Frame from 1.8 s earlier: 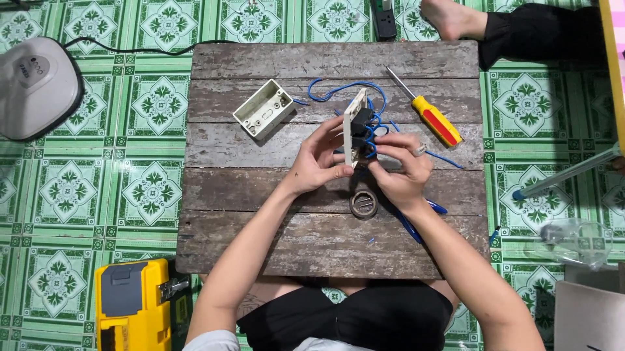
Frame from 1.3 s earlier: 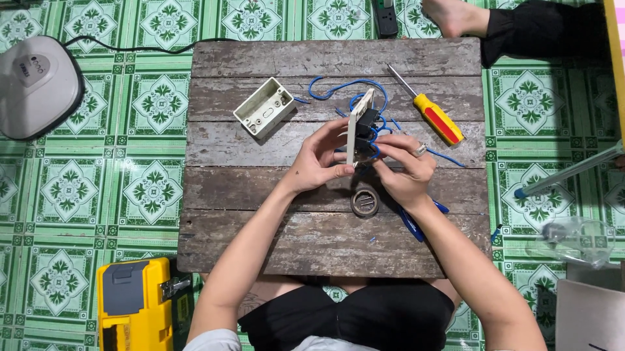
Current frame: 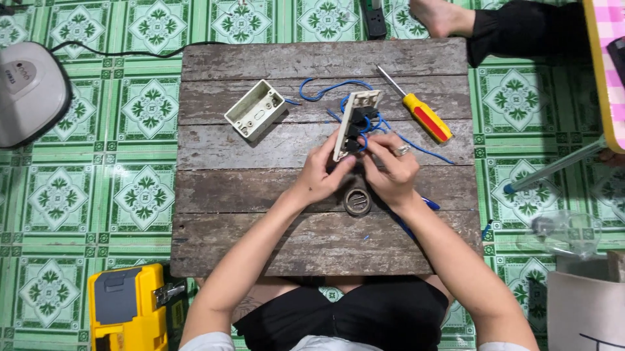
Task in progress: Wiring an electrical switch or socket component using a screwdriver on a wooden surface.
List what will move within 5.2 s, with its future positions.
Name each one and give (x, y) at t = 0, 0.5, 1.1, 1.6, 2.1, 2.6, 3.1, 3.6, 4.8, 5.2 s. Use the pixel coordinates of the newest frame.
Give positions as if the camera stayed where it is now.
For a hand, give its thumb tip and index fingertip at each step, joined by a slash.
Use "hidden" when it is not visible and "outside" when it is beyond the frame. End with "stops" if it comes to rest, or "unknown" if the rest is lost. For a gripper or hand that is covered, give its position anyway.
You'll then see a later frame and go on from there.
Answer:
white switch plate with black modules and blue wires: (355, 125) (336, 113) (346, 124) (357, 127) (354, 137) (359, 141) (360, 150) (356, 149) (365, 142) (344, 159)
left hand: (354, 161)/(349, 125) (327, 140)/(320, 115) (326, 140)/(323, 120) (340, 143)/(344, 133) (341, 146)/(349, 129) (344, 152)/(348, 137) (346, 160)/(351, 143) (345, 160)/(353, 141) (356, 173)/(354, 131) (363, 171)/(310, 139)
right hand: (361, 143)/(360, 140) (358, 150)/(356, 147) (363, 139)/(389, 98) (345, 153)/(387, 98) (344, 157)/(366, 115) (339, 164)/(361, 119) (345, 165)/(352, 142) (353, 163)/(352, 138) (386, 138)/(373, 137) (371, 149)/(352, 144)

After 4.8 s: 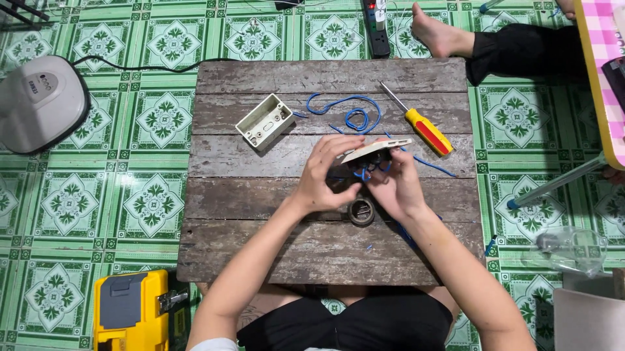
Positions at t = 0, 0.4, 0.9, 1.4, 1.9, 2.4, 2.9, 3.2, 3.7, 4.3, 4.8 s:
white switch plate with black modules and blue wires: (374, 153) (354, 170) (338, 161) (345, 163) (345, 153) (319, 138) (314, 135) (317, 134) stops
small green screwdriver: hidden hidden hidden hidden hidden (364, 171) (384, 154) (399, 162) (392, 151) (376, 153) (385, 157)
left hand: (366, 184)/(365, 142) (372, 181)/(321, 150) (360, 170)/(308, 140) (359, 175)/(323, 130) (361, 172)/(341, 141) (338, 147)/(308, 124) (330, 144)/(302, 122) (331, 142)/(304, 122) (331, 148)/(308, 122) stops
right hand: (395, 149)/(382, 148) (380, 160)/(362, 155) (362, 168)/(354, 161) (362, 173)/(366, 157) (362, 165)/(368, 148) (374, 173)/(380, 169) (389, 158)/(393, 141) (404, 147)/(413, 121) (390, 144)/(397, 128) (378, 157)/(379, 147) (430, 142)/(437, 120)

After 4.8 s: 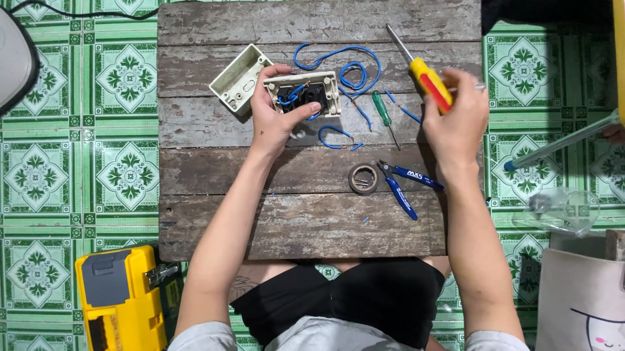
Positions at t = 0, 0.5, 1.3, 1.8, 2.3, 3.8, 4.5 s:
white switch plate with black modules and blue wires: (303, 96) (314, 103) (319, 104) (318, 108) (318, 111) (291, 95) (313, 122)
yellow and red screwdriver: (426, 77) (427, 122) (400, 121) (397, 121) (390, 120) (412, 110) (437, 98)
left hand: (317, 110)/(289, 71) (328, 120)/(301, 69) (330, 124)/(312, 72) (328, 128)/(310, 77) (327, 131)/(311, 81) (300, 109)/(271, 60) (314, 145)/(323, 86)
right hand: (433, 99)/(445, 72) (447, 109)/(483, 71) (407, 131)/(439, 90) (405, 140)/(437, 97) (399, 135)/(426, 94) (431, 124)/(474, 95) (463, 108)/(516, 83)

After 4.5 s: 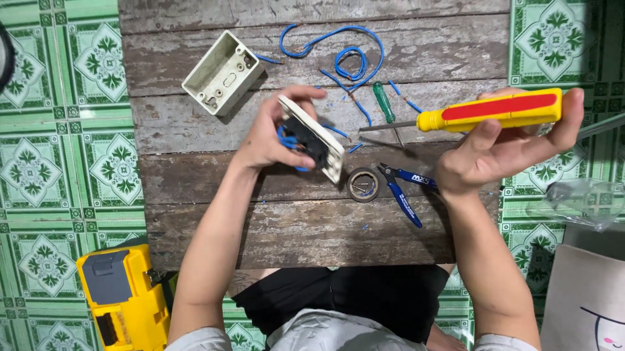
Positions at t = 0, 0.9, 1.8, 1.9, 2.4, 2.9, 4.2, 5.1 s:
white switch plate with black modules and blue wires: (311, 139) (336, 167) (337, 163) (337, 162) (335, 162) (334, 160) (329, 142) (321, 132)
yellow and red screwdriver: (464, 117) (478, 126) (479, 121) (477, 122) (469, 145) (452, 146) (419, 139) (452, 133)
left hand: (313, 165)/(322, 96) (331, 195)/(359, 113) (330, 188)/(360, 115) (329, 187)/(359, 114) (329, 185)/(354, 115) (334, 184)/(349, 108) (335, 166)/(336, 84) (339, 153)/(317, 69)
right hand: (497, 129)/(575, 103) (528, 137)/(610, 124) (530, 132)/(611, 120) (523, 135)/(609, 122) (503, 155)/(584, 151) (471, 161)/(560, 151) (415, 141)/(499, 155) (439, 134)/(550, 143)

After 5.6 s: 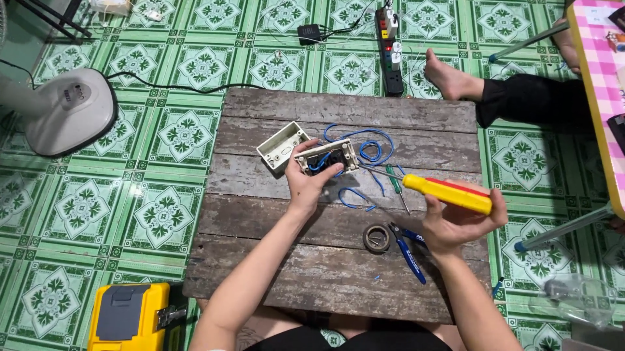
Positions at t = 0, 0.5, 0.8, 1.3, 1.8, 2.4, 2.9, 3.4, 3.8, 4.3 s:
white switch plate with black modules and blue wires: (327, 159) (327, 158) (328, 159) (336, 169) (341, 175) (334, 176) stops
yellow and red screwdriver: (431, 188) (406, 198) (402, 198) (390, 201) (389, 180) (363, 156) (361, 150) (355, 160) (368, 156) (360, 157)
left hand: (348, 168)/(318, 141) (347, 164)/(316, 144) (347, 165)/(317, 146) (358, 178)/(330, 150) (351, 179)/(329, 162) (346, 175)/(327, 147) (346, 173)/(338, 154) stops
right hand: (427, 194)/(501, 191) (402, 205)/(457, 210) (394, 203)/(444, 212) (381, 207)/(410, 187) (372, 186)/(373, 166) (349, 178)/(348, 167) (351, 175)/(352, 166) (349, 178)/(352, 174) stops

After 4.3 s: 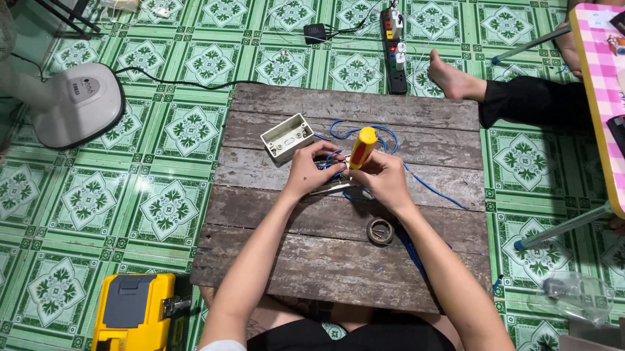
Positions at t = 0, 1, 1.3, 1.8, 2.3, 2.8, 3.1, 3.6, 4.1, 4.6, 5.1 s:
yellow and red screwdriver: (360, 151) (365, 147) (366, 152) (359, 157) (358, 155) (354, 158) (353, 161) (353, 164) (355, 163) (360, 160) (359, 148)
left hand: (343, 168)/(342, 152) (342, 169)/(341, 152) (343, 170)/(342, 153) (341, 181)/(333, 134) (348, 182)/(345, 177) (350, 181)/(346, 178) (350, 181)/(346, 177) (348, 184)/(345, 177) (348, 184)/(344, 179) (347, 181)/(348, 175) (346, 181)/(348, 172)
right hand: (348, 172)/(352, 168) (348, 173)/(348, 166) (348, 174)/(350, 174) (345, 179)/(351, 175) (341, 174)/(351, 171) (348, 170)/(361, 138) (363, 158)/(354, 146) (355, 160)/(350, 148) (354, 156)/(352, 145) (352, 158)/(358, 145) (349, 153)/(348, 144)

